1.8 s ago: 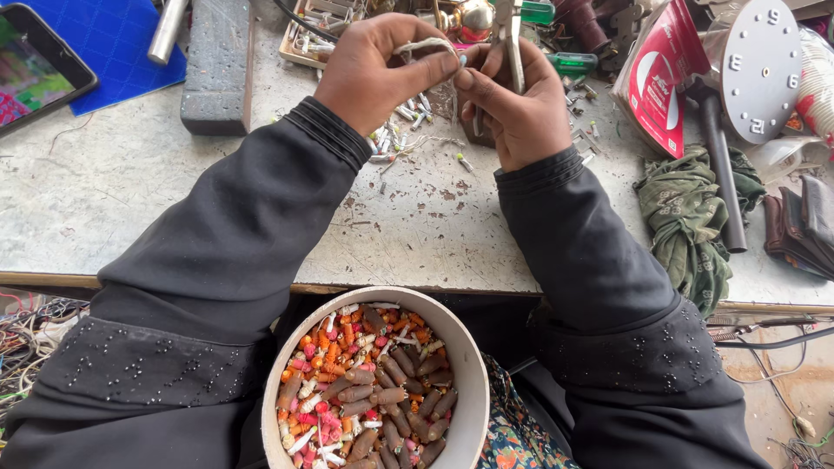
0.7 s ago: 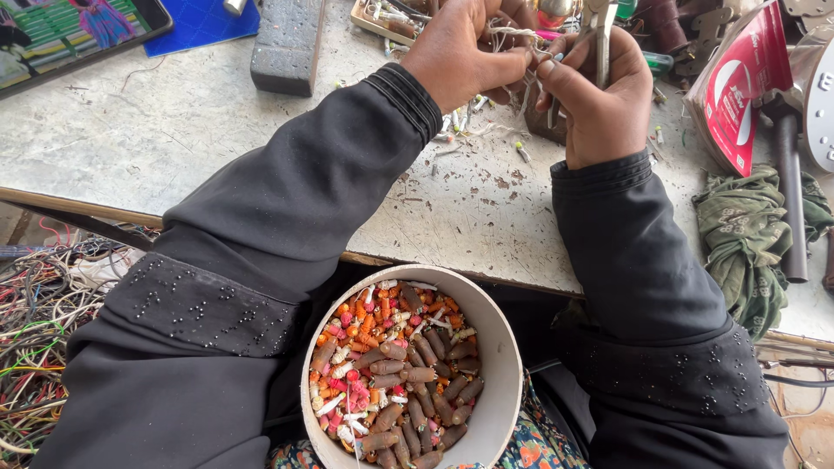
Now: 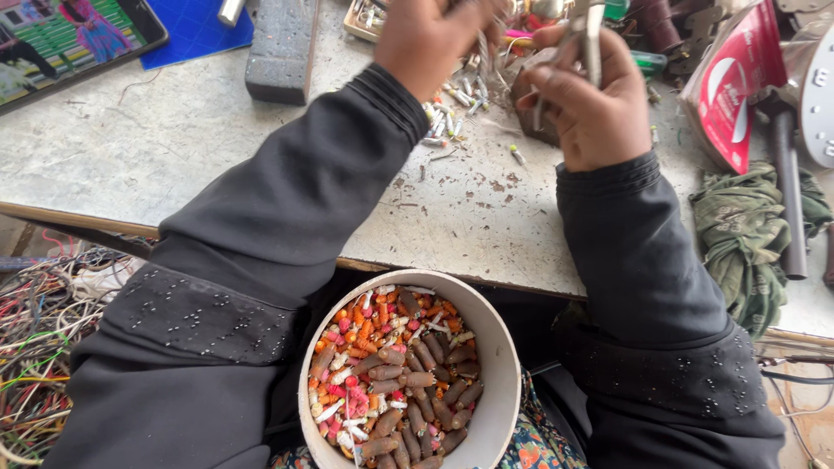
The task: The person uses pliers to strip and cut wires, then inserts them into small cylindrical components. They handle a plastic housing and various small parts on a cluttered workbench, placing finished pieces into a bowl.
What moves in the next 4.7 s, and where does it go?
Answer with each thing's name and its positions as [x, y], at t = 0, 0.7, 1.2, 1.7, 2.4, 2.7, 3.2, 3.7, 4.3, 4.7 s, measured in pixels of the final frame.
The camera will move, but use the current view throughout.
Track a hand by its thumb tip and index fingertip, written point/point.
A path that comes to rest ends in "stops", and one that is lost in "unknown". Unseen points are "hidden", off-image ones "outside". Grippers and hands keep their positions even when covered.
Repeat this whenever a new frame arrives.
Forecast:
metal pliers: [586, 33] [508, 53] [521, 51] [519, 52] [526, 34] [524, 42] [537, 31] [530, 39] [530, 36] [531, 27]
bundle of white wires: [485, 46] outside [464, 4] [461, 3] outside outside [498, 1] outside [476, 4] outside
left hand: outside/[497, 19] outside [505, 8]/[507, 0] [507, 4]/outside [511, 5]/outside [516, 7]/outside [521, 18]/outside [517, 4]/outside outside outside
right hand: [547, 74]/[557, 40] [514, 86]/[488, 78] [530, 77]/[500, 76] [530, 63]/[499, 84] [536, 48]/[521, 100] [525, 51]/[509, 83] [543, 43]/[526, 90] [541, 58]/[512, 75] [536, 57]/[514, 89] [536, 44]/[519, 93]

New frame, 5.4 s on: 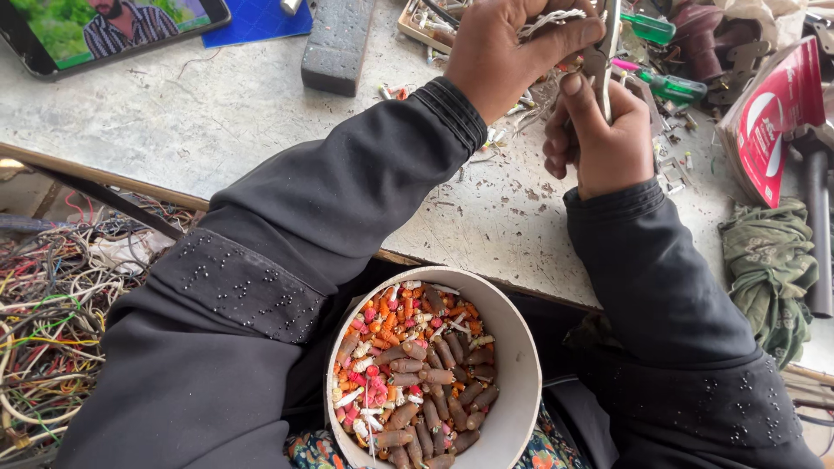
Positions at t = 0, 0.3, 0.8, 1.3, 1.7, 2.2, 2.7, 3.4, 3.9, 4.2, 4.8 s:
metal pliers: [597, 59] [597, 54] [585, 51] [599, 55] [642, 46] [649, 49] [677, 45] [686, 32] [694, 34] [704, 37] [555, 63]
bundle of white wires: [554, 18] [547, 6] [507, 7] [519, 43] [539, 71] [548, 57] [554, 55] [574, 44] [554, 51] [556, 46] [507, 1]
left hand: [592, 32]/[586, 14] [583, 26]/[590, 9] [569, 5]/[580, 21] outside [569, 33]/[571, 53] [576, 52]/[582, 54] [579, 82]/[574, 72] [586, 66]/[586, 46] [578, 57]/[596, 51] [583, 61]/[591, 49] [547, 3]/outside
right hand: [575, 77]/[566, 116] [589, 70]/[565, 109] [596, 79]/[563, 66] [606, 72]/[577, 74] [595, 82]/[614, 73] [594, 83]/[627, 80] [617, 68]/[648, 70] [624, 66]/[655, 66] [631, 65]/[664, 65] [644, 55]/[677, 51] [538, 105]/[538, 89]

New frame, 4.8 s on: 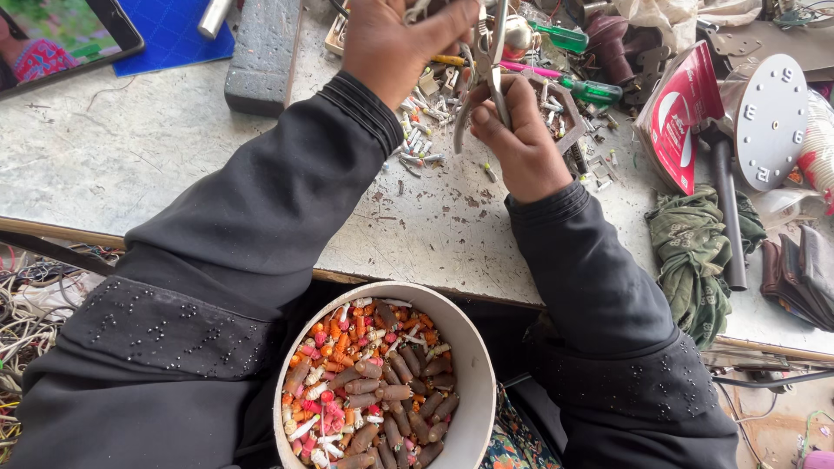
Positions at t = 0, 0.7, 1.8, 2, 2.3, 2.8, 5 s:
metal pliers: [487, 68] [501, 62] [506, 65] [504, 60] [501, 63] [504, 63] [540, 51]
bundle of white wires: [433, 10] [452, 18] [455, 13] [437, 14] [434, 17] [469, 54] [409, 34]
left hand: [471, 12]/[469, 3] [486, 39]/[487, 24] [494, 32]/[498, 16] [487, 24]/[492, 18] [481, 21]/[485, 12] [488, 39]/[493, 25] outside
right hand: [475, 109]/[474, 93] [498, 93]/[491, 84] [509, 81]/[496, 83] [510, 91]/[497, 79] [512, 91]/[499, 84] [510, 88]/[500, 86] [538, 76]/[535, 81]

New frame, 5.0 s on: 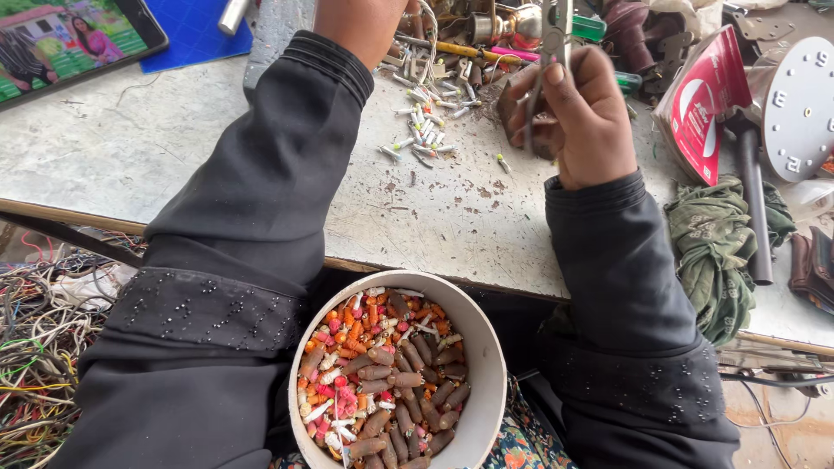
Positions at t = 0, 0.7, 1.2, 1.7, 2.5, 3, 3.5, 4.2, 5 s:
metal pliers: [555, 46] [568, 82] [575, 102] stops
bundle of white wires: [425, 33] [510, 92] [704, 166] hidden hidden hidden hidden hidden hidden
handful of small white cylindrical components: [422, 130] [422, 130] [422, 130] [422, 130] [422, 130] [422, 130] [455, 140] [434, 380] hidden
left hand: outside [528, 106]/[552, 66] [499, 45]/outside unknown
right hand: [552, 70]/[550, 75] [549, 94]/[560, 43] [722, 184]/[723, 162] outside [523, 180]/[520, 161] [449, 117]/[438, 112] [446, 148]/[435, 136] [466, 248]/[442, 237] [457, 165]/[453, 143]

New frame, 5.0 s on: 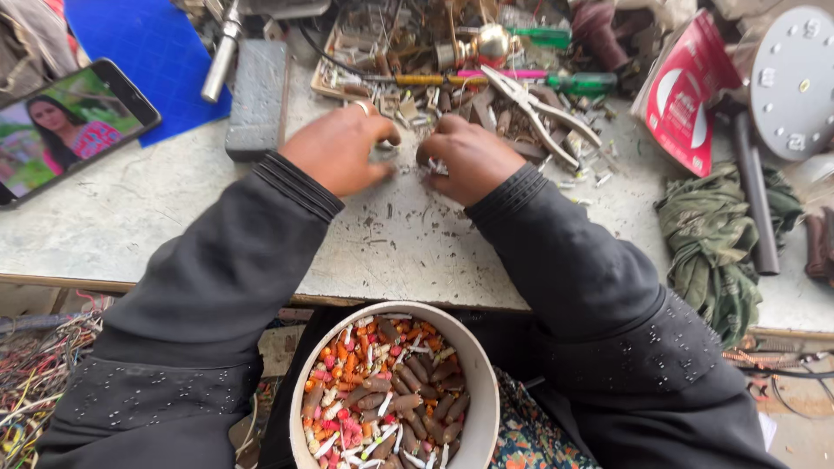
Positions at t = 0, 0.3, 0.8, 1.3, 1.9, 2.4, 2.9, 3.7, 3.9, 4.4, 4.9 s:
beige plastic housing: [354, 55] [354, 55] [354, 55] [354, 55] [354, 55] [356, 38] [356, 41] [367, 51] [357, 34] [354, 39] [338, 57]
brass lamp holder with black cable: [474, 48] [474, 48] [474, 48] [474, 48] [474, 48] [474, 48] [474, 48] [494, 32] [480, 38] stops
left hand: [393, 168]/[389, 138] [386, 159]/[385, 144] [380, 162]/[384, 146] [376, 204]/[389, 188] [318, 63]/[307, 52] [347, 74]/[358, 45] [328, 61]/[347, 44] [370, 16]/[359, 0] [394, 61]/[401, 37] [387, 82]/[400, 65] [382, 121]/[391, 103]
right hand: [431, 183]/[424, 162] [436, 180]/[422, 156] [429, 181]/[429, 162] [421, 211]/[407, 199] [421, 147]/[420, 131] [426, 141]/[408, 108] [423, 144]/[404, 109] [442, 122]/[419, 87] [439, 110]/[409, 70] [437, 96]/[422, 78] [443, 86]/[424, 65]

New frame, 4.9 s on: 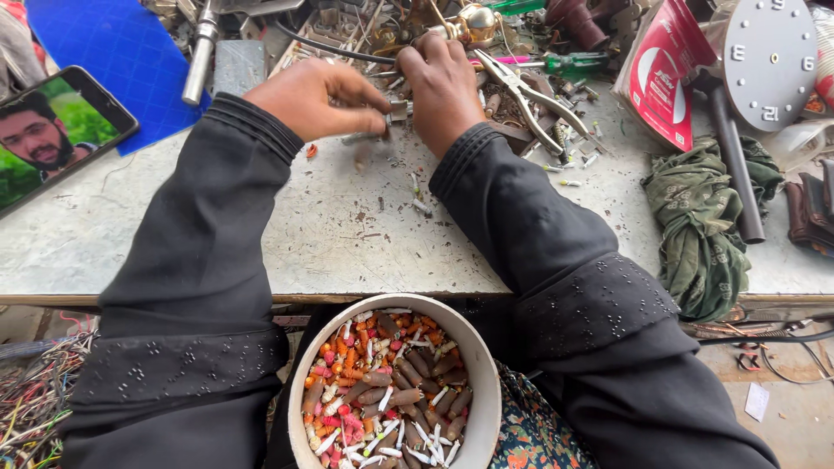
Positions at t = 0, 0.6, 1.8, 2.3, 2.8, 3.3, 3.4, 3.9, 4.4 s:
beige plastic housing: [326, 42] [326, 42] [326, 42] [326, 42] [314, 58] [315, 72] [314, 73] [325, 104] [326, 118]
left hand: [365, 118]/[373, 99] [279, 101]/[268, 82] [300, 125]/[295, 106] [275, 145]/[260, 111] [297, 92]/[291, 71] [327, 111]/[302, 84] [337, 102]/[293, 57] [347, 116]/[292, 57] [324, 84]/[305, 71]
right hand: [423, 81]/[404, 61] [370, 158]/[367, 133] [401, 197]/[388, 177] [386, 199]/[363, 185] [388, 127]/[380, 118] [388, 127]/[380, 120] [387, 127]/[379, 119] [379, 138]/[373, 120] [365, 177]/[362, 150]

